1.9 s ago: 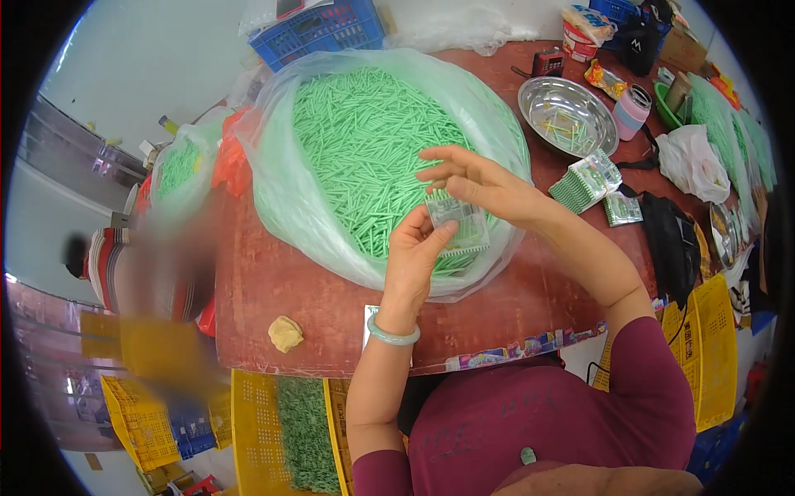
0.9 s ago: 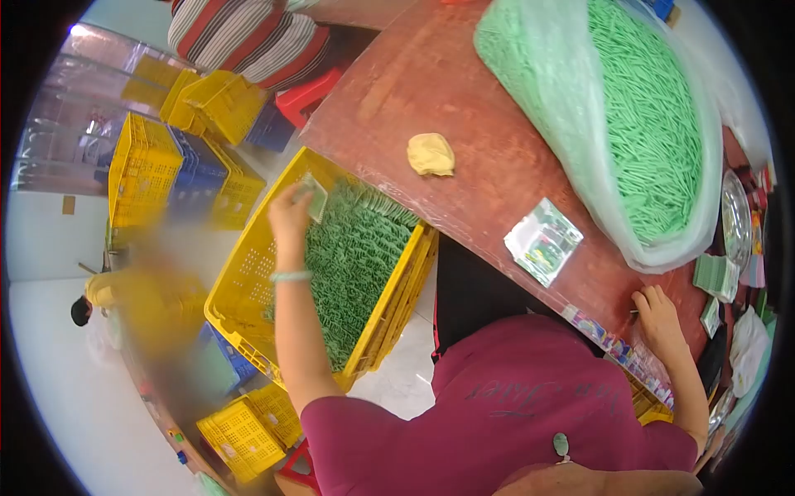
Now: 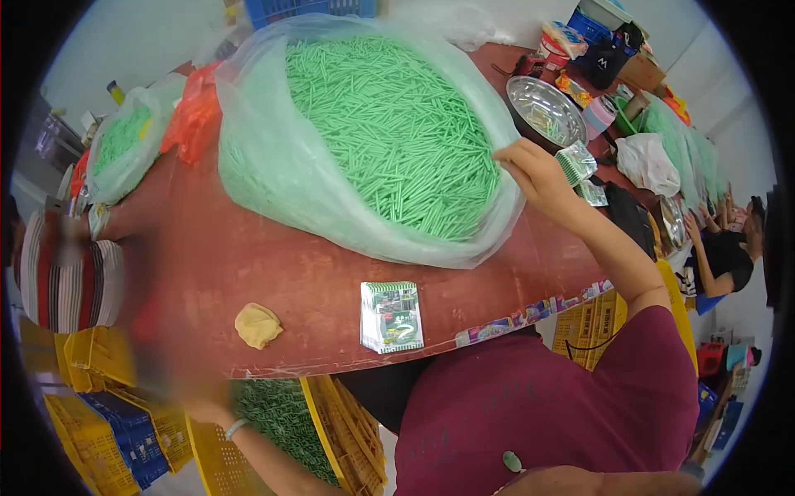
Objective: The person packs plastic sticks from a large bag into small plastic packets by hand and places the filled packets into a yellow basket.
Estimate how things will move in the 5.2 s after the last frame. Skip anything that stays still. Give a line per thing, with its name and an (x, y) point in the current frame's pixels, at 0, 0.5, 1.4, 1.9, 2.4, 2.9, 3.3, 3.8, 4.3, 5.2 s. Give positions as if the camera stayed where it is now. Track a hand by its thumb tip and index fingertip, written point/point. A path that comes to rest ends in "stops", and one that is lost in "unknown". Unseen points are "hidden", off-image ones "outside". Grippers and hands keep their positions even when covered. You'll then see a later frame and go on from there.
small green-printed plastic packet: (394, 316) (394, 316) (394, 316) (390, 317) (449, 305) (467, 268) (475, 235) (484, 224) (475, 201) hidden
bunch of green plastic sticks: hidden hidden (473, 190) (478, 183) (483, 178) (492, 173) (528, 152) (508, 168) hidden hidden
left hand: (191, 384)/(187, 384) (366, 328)/(354, 320) (373, 313)/(366, 311) (380, 312)/(380, 303) (447, 292)/(448, 282) (462, 253)/(460, 250) (473, 224)/(469, 222) (486, 208)/(482, 195) (476, 193)/(470, 177) (227, 371)/(227, 372)
right hand: (507, 169)/(501, 160) (485, 202)/(472, 188) (483, 198)/(473, 188) (482, 191)/(468, 175) (481, 189)/(467, 178) (484, 182)/(482, 173) (522, 168)/(512, 160) (505, 186)/(492, 178) (504, 164)/(479, 130) (442, 193)/(426, 183)

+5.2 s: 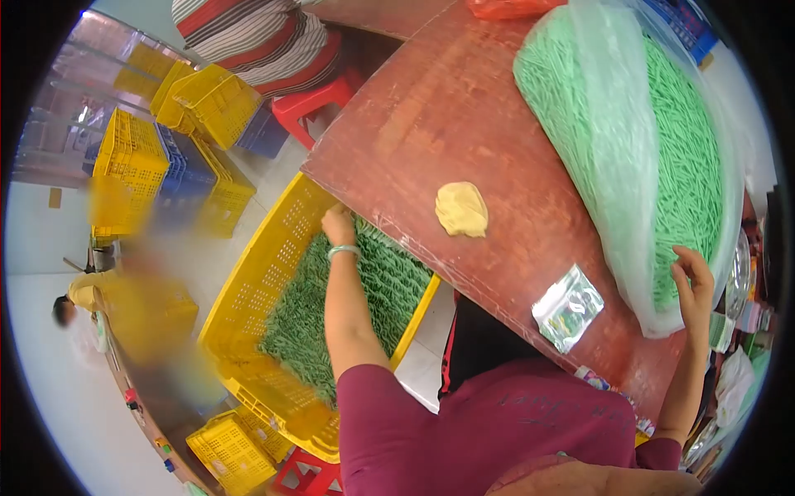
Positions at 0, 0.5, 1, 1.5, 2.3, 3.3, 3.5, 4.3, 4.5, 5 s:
small green-printed plastic packet: (569, 309) (569, 309) (569, 309) (569, 309) (569, 309) (580, 316) (585, 306) (598, 323) (640, 330) (680, 327)
bunch of green plastic sticks: hidden hidden hidden hidden hidden (698, 258) (701, 261) (727, 263) (709, 276) (733, 291)
left hand: (346, 207)/(344, 207) (320, 198)/(308, 188) (567, 313)/(567, 303) (577, 312)/(568, 302) (570, 310)/(562, 298) (568, 307)/(557, 308) (575, 307)/(571, 303) (600, 310)/(604, 303) (641, 314)/(644, 310) (683, 315)/(679, 310)
right hand: (677, 269)/(676, 251) (693, 289)/(695, 276) (684, 314)/(684, 306) (686, 305)/(689, 296) (687, 300)/(689, 296) (694, 271)/(702, 256) (696, 270)/(701, 256) (718, 268)/(717, 262) (700, 281)/(700, 270) (726, 290)/(726, 283)

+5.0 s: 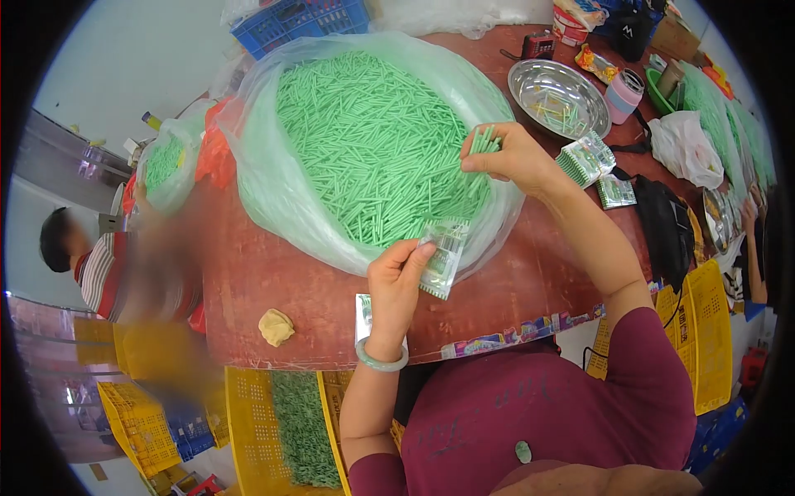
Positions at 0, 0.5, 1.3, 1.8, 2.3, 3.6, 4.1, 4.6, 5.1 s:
small green-printed plastic packet: (442, 257) (441, 237) (449, 231) (452, 189) (441, 170) (368, 234) (391, 240) (420, 245) (416, 244)
bunch of green plastic sticks: (481, 150) (462, 171) (465, 152) (449, 135) hidden hidden hidden hidden hidden
single green plastic stick: hidden hidden hidden hidden hidden hidden hidden (428, 185) (408, 210)
left hand: (429, 248)/(431, 245) (427, 232)/(433, 226) (436, 223)/(441, 219) (444, 173)/(444, 157) (431, 154)/(430, 143) (342, 231)/(353, 220) (369, 234)/(380, 225) (394, 235)/(414, 229) (388, 233)/(404, 226)
right hand: (463, 167)/(464, 159) (444, 198)/(441, 185) (450, 173)/(450, 163) (436, 149)/(425, 138) (430, 133)/(412, 113) (456, 192)/(451, 187) (449, 187)/(439, 179) (430, 178)/(424, 164) (413, 214)/(406, 205)

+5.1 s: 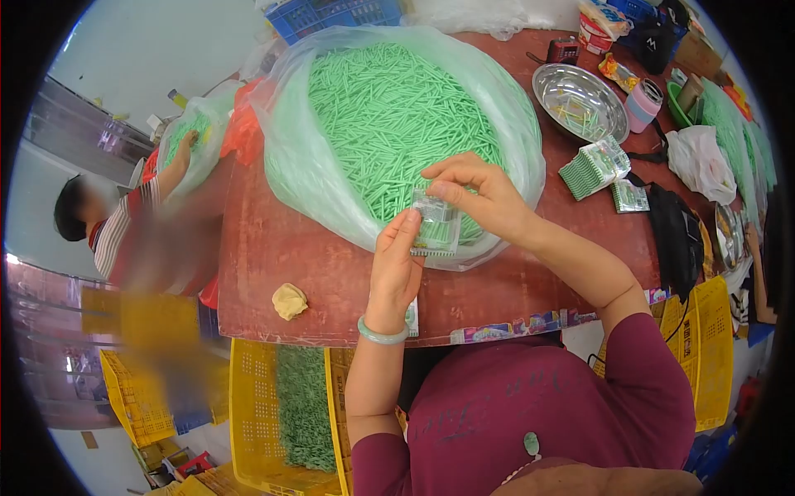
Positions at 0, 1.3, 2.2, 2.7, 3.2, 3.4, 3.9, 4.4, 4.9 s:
small green-printed plastic packet: (436, 223) (411, 233) (451, 236) (431, 222) (258, 338) (249, 357) hidden hidden hidden
left hand: (411, 210)/(427, 205) (406, 232)/(406, 215) (453, 246)/(451, 222) (435, 225)/(428, 202) (268, 342)/(257, 326) (251, 355)/(247, 350) (289, 333)/(291, 329) (223, 356)/(218, 358) (350, 317)/(346, 309)
right hand: (437, 192)/(431, 184) (469, 185)/(471, 182) (467, 207)/(458, 195) (451, 204)/(432, 162) (392, 252)/(360, 238) (403, 215)/(383, 203) (434, 187)/(423, 175) (495, 194)/(490, 187) (467, 207)/(452, 196)

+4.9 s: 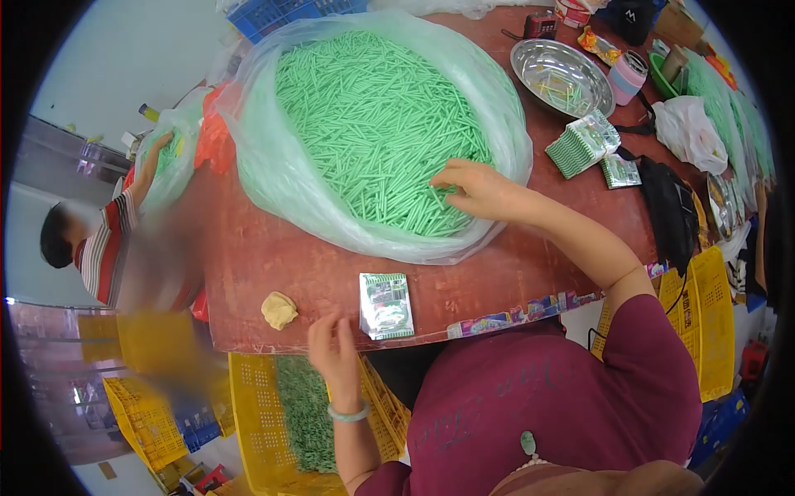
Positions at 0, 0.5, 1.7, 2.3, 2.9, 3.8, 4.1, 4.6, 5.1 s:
small green-printed plastic packet: (388, 305) (388, 305) (388, 305) (388, 305) (388, 305) (388, 305) (373, 305) (378, 316) (432, 284)
bunch of green plastic sticks: hidden hidden hidden hidden hidden (455, 184) (456, 186) (467, 167) (469, 163)
left hand: (341, 323)/(336, 315) (362, 313)/(359, 306) (363, 311)/(361, 303) (380, 302)/(365, 301) (376, 301)/(366, 303) (368, 303)/(364, 308) (360, 304)/(358, 308) (362, 309)/(366, 292) (424, 263)/(423, 254)
right hand: (453, 196)/(435, 186) (442, 208)/(430, 199) (470, 164)/(463, 156) (469, 184)/(464, 181) (473, 184)/(458, 180) (466, 188)/(457, 181) (469, 190)/(451, 181) (470, 179)/(462, 167) (465, 178)/(463, 169)

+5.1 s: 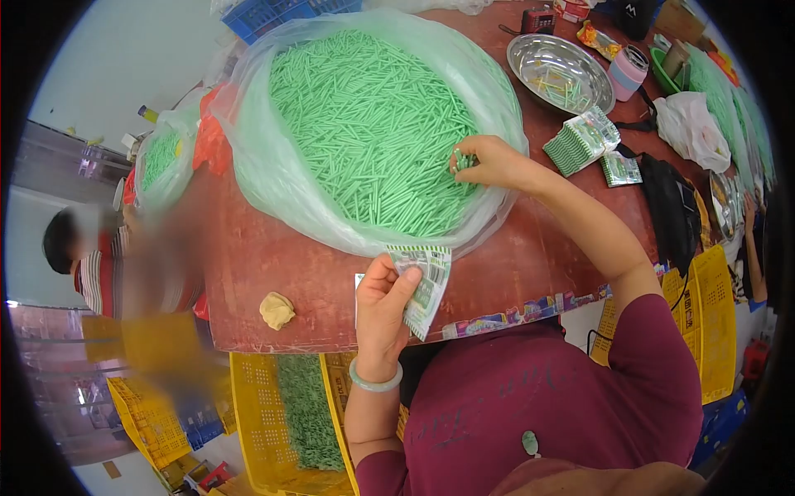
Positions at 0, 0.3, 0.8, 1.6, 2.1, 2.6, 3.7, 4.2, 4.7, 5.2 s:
small green-printed plastic packet: (422, 288) (431, 247) (434, 216) (436, 172) (409, 175) (337, 263) hidden hidden hidden hidden
small green-printed plastic packet: (359, 281) (359, 281) (359, 281) (359, 281) (359, 281) (359, 281) (359, 281) (359, 281) (359, 281) (378, 311)
bunch of green plastic sticks: (463, 162) (473, 143) (454, 140) hidden hidden hidden hidden hidden hidden hidden
left hand: (414, 267)/(413, 257) (419, 234)/(421, 233) (420, 207)/(420, 201) (419, 143)/(420, 138) (395, 155)/(397, 149) (329, 276)/(315, 262) (240, 353)/(239, 356) (288, 339)/(282, 331) (373, 302)/(358, 302) (376, 304)/(363, 305)
right hand: (459, 178)/(457, 169) (466, 158)/(464, 149) (443, 166)/(437, 155) (433, 136)/(405, 96) (408, 105)/(390, 84) (344, 251)/(312, 234) (467, 176)/(460, 169) (461, 152)/(438, 143) (462, 147)/(452, 145) (456, 147)/(439, 130)

